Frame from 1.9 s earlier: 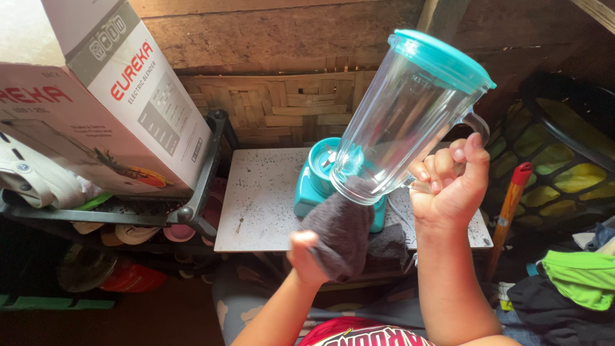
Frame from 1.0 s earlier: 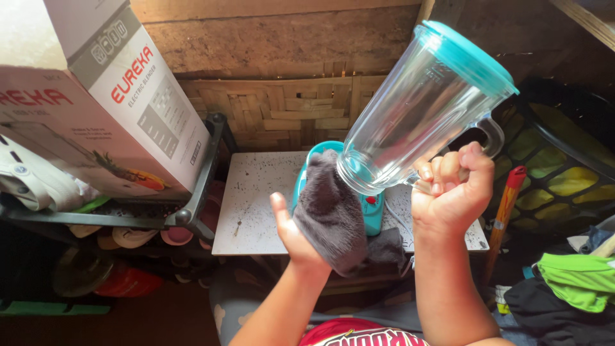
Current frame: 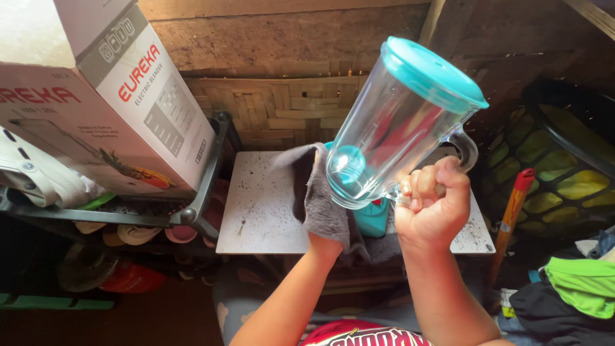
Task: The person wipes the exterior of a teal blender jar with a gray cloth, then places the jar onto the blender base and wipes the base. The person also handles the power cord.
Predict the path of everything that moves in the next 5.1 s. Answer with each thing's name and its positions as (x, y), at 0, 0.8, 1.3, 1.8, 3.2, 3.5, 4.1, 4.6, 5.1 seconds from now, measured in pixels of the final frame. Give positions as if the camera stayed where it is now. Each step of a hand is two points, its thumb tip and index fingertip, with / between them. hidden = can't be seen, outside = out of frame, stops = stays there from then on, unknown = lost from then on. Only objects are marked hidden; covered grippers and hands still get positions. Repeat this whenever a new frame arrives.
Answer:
clear blender jar with teal lid: (401, 125) (402, 123) (405, 127) (418, 118) (377, 163) (420, 155) (410, 173) (419, 153) (414, 169)
gray cloth: (320, 197) (353, 201) (359, 205) (357, 205) (328, 202) (339, 200) (353, 228) (344, 208) (358, 235)
left hand: (336, 171)/(324, 144) (366, 201)/(364, 195) (361, 206)/(360, 187) (348, 184)/(360, 178) (314, 186)/(339, 170) (326, 189)/(348, 178) (331, 190)/(359, 178) (324, 192)/(350, 179) (341, 192)/(364, 180)
right hand: (450, 166)/(446, 190) (449, 160)/(446, 186) (445, 168)/(439, 187) (451, 177)/(447, 195) (379, 232)/(456, 174) (358, 217)/(434, 161) (421, 197)/(462, 128) (366, 221)/(415, 154) (404, 230)/(433, 145)

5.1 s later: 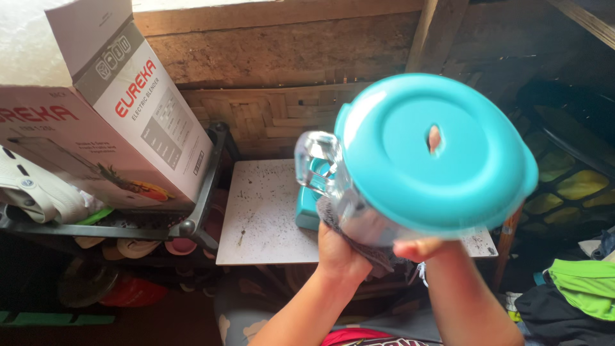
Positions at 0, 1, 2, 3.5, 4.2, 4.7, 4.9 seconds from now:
clear blender jar with teal lid: (411, 173) (384, 162) (386, 161) (414, 202) (419, 160) (446, 175) (474, 173)
gray cloth: (357, 240) (366, 245) (344, 215) (340, 228) (340, 208) (353, 225) (343, 222)
left hand: (339, 196)/(362, 184) (331, 190)/(351, 177) (332, 193)/(351, 181) (333, 193)/(359, 184) (314, 196)/(337, 181) (331, 188)/(361, 189) (314, 178)/(352, 180)
right hand: (402, 236)/(429, 148) (414, 218)/(441, 133) (408, 256)/(402, 246) (434, 155)/(464, 144) (377, 214)/(454, 159) (428, 248)/(455, 148) (483, 256)/(509, 128)

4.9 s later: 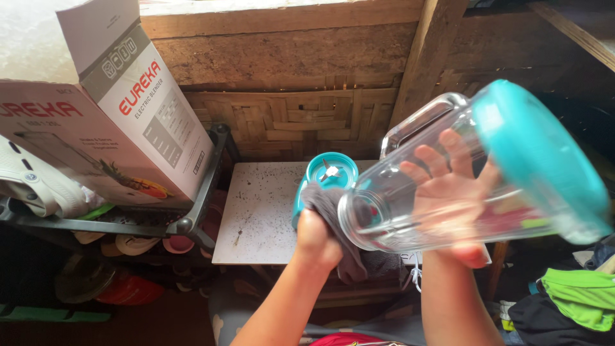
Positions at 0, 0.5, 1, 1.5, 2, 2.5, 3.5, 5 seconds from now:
clear blender jar with teal lid: (466, 181) (473, 183) (452, 185) (418, 190) (416, 161) (393, 136) (350, 128) (343, 129)
gray cloth: (338, 226) (372, 219) (350, 203) (343, 207) (333, 201) (351, 224) (285, 220) (276, 212)
left hand: (312, 181)/(349, 184) (383, 223)/(376, 172) (347, 199)/(361, 187) (358, 197)/(370, 183) (326, 184)/(347, 169) (320, 176)/(359, 163) (263, 183)/(255, 158) (359, 186)/(309, 153)
right hand: (472, 262)/(501, 138) (485, 250)/(479, 128) (479, 250)/(457, 135) (469, 168)/(440, 140) (425, 209)/(425, 121) (399, 185)/(412, 104) (355, 158)/(379, 92) (378, 175)/(357, 142)

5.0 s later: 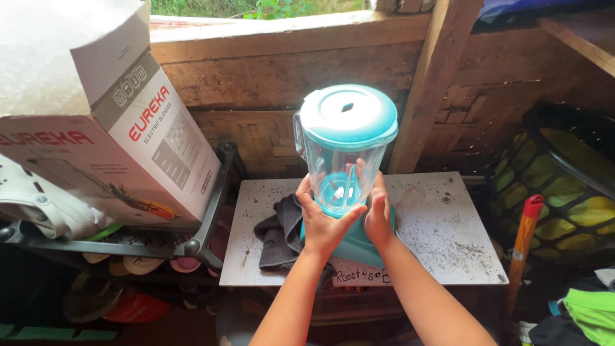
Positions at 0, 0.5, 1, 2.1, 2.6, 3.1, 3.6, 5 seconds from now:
left hand: (364, 207)/(313, 174) (360, 210)/(308, 174) (352, 209)/(316, 173) (355, 208)/(311, 171) (356, 209)/(305, 169) (355, 211)/(307, 169) (355, 213)/(308, 170) (312, 197)/(299, 176)
right hand: (383, 197)/(362, 161) (392, 194)/(375, 170) (392, 197)/(379, 170) (378, 141)/(341, 136) (387, 163)/(370, 136) (379, 190)/(390, 172) (385, 232)/(378, 207) (415, 167)/(386, 165)

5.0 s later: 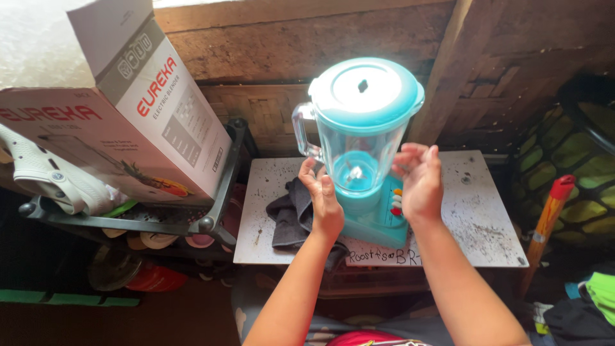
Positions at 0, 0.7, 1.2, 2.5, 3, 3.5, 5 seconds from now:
left hand: (327, 179)/(313, 157) (330, 187)/(319, 153) (375, 193)/(323, 152) (327, 179)/(319, 156) (324, 178)/(325, 159) (354, 197)/(315, 155) (309, 166)/(327, 154)
right hand: (438, 148)/(405, 146) (428, 172)/(404, 159) (402, 102)/(364, 98) (413, 195)/(397, 198) (361, 210)/(367, 209) (415, 135)/(399, 123) (416, 135)/(383, 117)

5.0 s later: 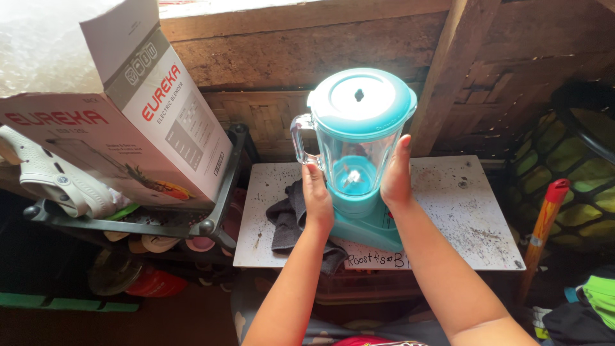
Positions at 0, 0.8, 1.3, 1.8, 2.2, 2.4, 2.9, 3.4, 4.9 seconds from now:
clear blender jar with teal lid: (358, 133) (359, 135) (357, 135) (361, 131) (364, 128) (362, 124) (374, 115) (384, 116) (382, 115)
teal blender base: (362, 220) (362, 220) (362, 220) (372, 215) (372, 210) (372, 209) (379, 204) (379, 205) (368, 201)
left hand: (307, 168)/(325, 156) (309, 157)/(339, 157) (320, 174)/(324, 160) (356, 194)/(326, 158) (355, 183)/(332, 151) (349, 176)/(332, 146) (348, 163)/(350, 135) (341, 153)/(366, 134) (339, 150)/(361, 136)
right hand: (410, 138)/(379, 121) (410, 145)/(374, 133) (402, 147)/(362, 143) (404, 154)/(363, 145) (407, 155)/(370, 142) (405, 153)/(371, 140) (417, 154)/(387, 136) (427, 168)/(403, 144) (391, 171)/(395, 138)

